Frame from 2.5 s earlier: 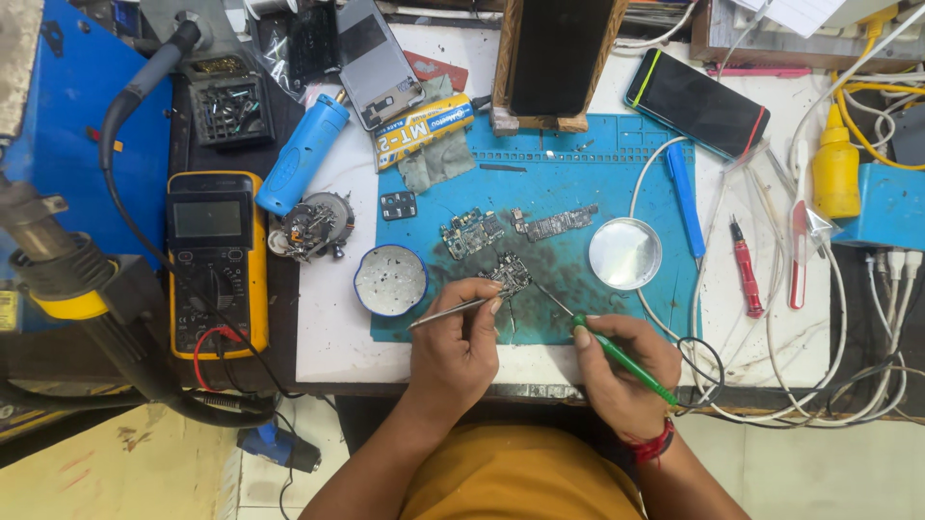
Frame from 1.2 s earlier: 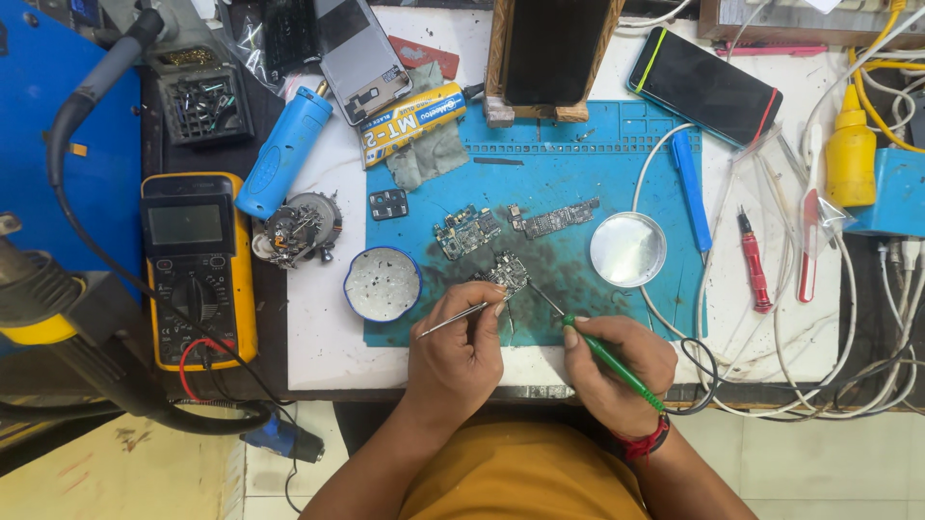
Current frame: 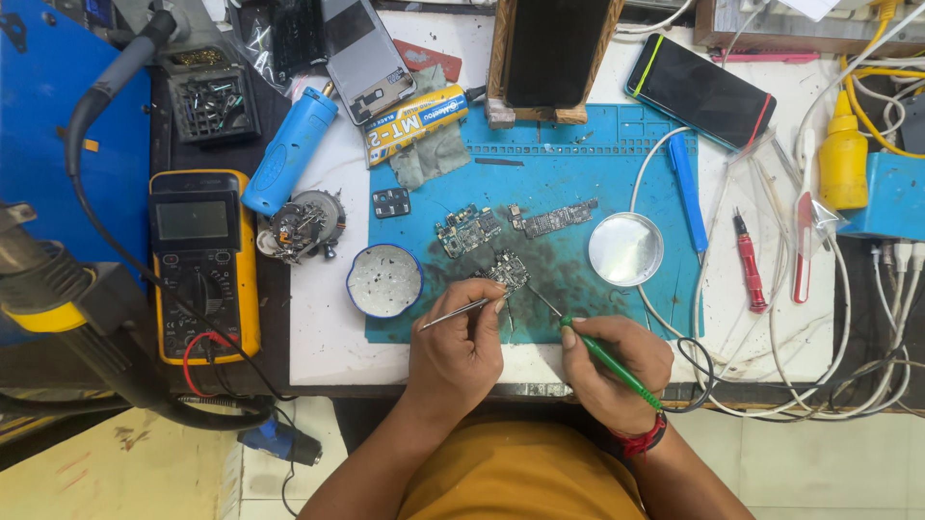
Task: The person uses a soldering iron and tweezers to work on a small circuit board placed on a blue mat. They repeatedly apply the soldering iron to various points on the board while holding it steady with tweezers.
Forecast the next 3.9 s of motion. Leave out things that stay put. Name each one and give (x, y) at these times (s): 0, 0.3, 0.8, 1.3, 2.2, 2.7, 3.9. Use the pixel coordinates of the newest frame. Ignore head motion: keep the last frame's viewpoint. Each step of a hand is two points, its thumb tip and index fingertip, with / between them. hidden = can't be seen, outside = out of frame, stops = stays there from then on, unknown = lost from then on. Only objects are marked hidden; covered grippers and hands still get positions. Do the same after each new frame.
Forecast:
green soldering iron: (593, 348) (591, 350) (592, 350) (590, 335) (592, 320) (598, 344) (594, 348)
metal tweezers: (460, 312) (460, 311) (458, 314) (420, 312) (440, 308) (460, 310) (458, 312)
left hand: (495, 300)/(493, 290) (494, 299)/(493, 291) (494, 300)/(493, 292) (471, 299)/(463, 284) (483, 297)/(482, 289) (494, 300)/(493, 294) (492, 301)/(491, 296)
right hand: (570, 330)/(580, 321) (566, 333)/(575, 325) (566, 333)/(576, 326) (568, 322)/(558, 301) (567, 326)/(590, 277) (574, 331)/(583, 320) (572, 334)/(580, 327)

